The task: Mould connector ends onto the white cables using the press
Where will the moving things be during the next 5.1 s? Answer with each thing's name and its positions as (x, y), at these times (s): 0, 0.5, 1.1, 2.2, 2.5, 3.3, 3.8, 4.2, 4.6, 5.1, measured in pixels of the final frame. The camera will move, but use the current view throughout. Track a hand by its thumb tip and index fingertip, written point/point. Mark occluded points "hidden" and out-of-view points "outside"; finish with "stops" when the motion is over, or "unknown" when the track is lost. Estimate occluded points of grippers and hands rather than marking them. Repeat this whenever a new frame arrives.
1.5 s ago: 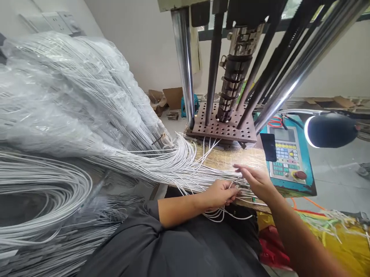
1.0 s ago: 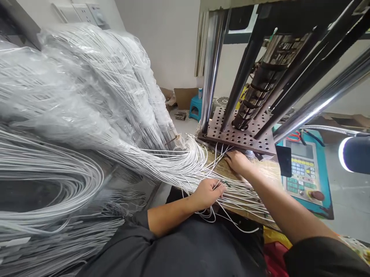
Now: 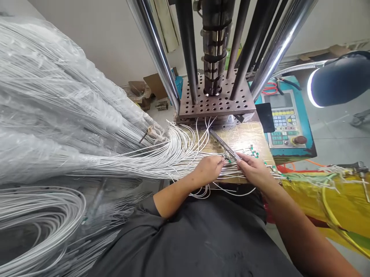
bunch of white cables with bare green connectors: (221, 162) (224, 161) (224, 160) (213, 148) (216, 151) (218, 155) stops
left hand: (226, 163)/(221, 168) (227, 162)/(224, 166) (226, 161)/(223, 166) (217, 146)/(215, 150) (223, 152)/(219, 155) (221, 158)/(216, 160) stops

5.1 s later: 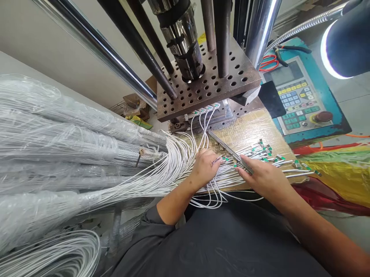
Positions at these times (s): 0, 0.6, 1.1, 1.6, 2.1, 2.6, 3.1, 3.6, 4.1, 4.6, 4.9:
left hand: (224, 160)/(222, 163) (226, 162)/(224, 164) (224, 160)/(221, 164) (224, 159)/(223, 163) (221, 156)/(221, 161) (221, 155)/(222, 160) stops

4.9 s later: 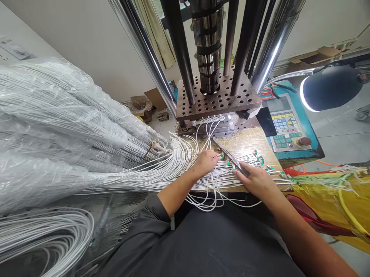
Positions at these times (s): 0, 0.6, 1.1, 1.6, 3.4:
metal connector fixture bar: (230, 157) (230, 157) (230, 156) (232, 157) (244, 162)
bunch of white cables with bare green connectors: (220, 160) (219, 160) (220, 159) (221, 159) (228, 169)
left hand: (220, 157)/(220, 161) (218, 155)/(214, 160) (221, 154)/(216, 159) (220, 155)/(216, 160) (217, 133)/(218, 138)
right hand: (236, 171)/(236, 163) (236, 170)/(237, 163) (239, 169)/(237, 165) (240, 170)/(238, 164) (252, 159)/(252, 151)

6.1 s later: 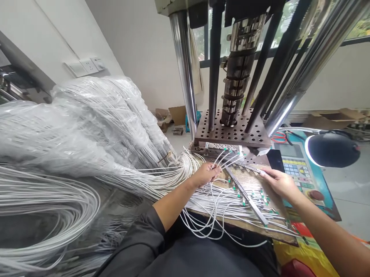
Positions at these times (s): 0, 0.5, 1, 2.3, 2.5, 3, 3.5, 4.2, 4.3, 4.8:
bunch of white cables with moulded ends: (223, 161) (234, 168) (240, 174) (234, 174) (233, 174) (232, 175) (231, 175) (230, 176) stops
left hand: (223, 168)/(220, 172) (231, 176)/(227, 181) (237, 180)/(231, 185) (230, 168)/(227, 173) (230, 168)/(226, 173) (225, 168)/(227, 173) (224, 170)/(227, 171) (222, 170)/(224, 175) (222, 171)/(225, 175) (221, 175)/(223, 180)
right hand: (261, 173)/(260, 171) (249, 171)/(246, 162) (242, 166)/(239, 173) (230, 167)/(230, 165) (230, 167)/(229, 167) (228, 168)/(229, 168) (226, 168)/(228, 168) (227, 169)/(228, 167) (227, 169)/(227, 168) (227, 172)/(227, 173)

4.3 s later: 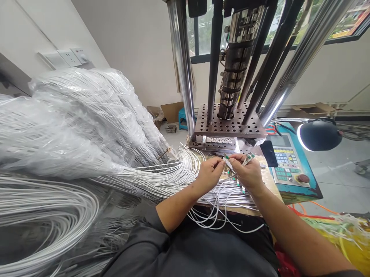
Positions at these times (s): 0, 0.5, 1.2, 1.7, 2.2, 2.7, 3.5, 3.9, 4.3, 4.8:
metal connector fixture bar: (251, 192) (251, 192) (251, 192) (251, 192) (251, 192) (251, 192) (251, 192) (251, 192) (251, 192) (243, 183)
bunch of white cables with moulded ends: (232, 166) (231, 167) (229, 165) (264, 189) (256, 173) (255, 172) (201, 146) (186, 147) hidden hidden
left hand: (224, 162)/(227, 165) (223, 166)/(226, 170) (222, 155)/(222, 159) (253, 161)/(249, 164) (249, 175)/(252, 172) (251, 182)/(254, 173) (181, 219)/(184, 214) (195, 245)/(198, 235) outside/(230, 265) (229, 172)/(234, 168)
right hand: (229, 159)/(229, 159) (229, 162)/(229, 164) (231, 158)/(230, 159) (249, 183)/(248, 190) (245, 172)/(245, 169) (248, 173)/(247, 170) (196, 144)/(197, 144) (185, 149)/(184, 147) (229, 166)/(226, 159) (250, 194)/(251, 184)

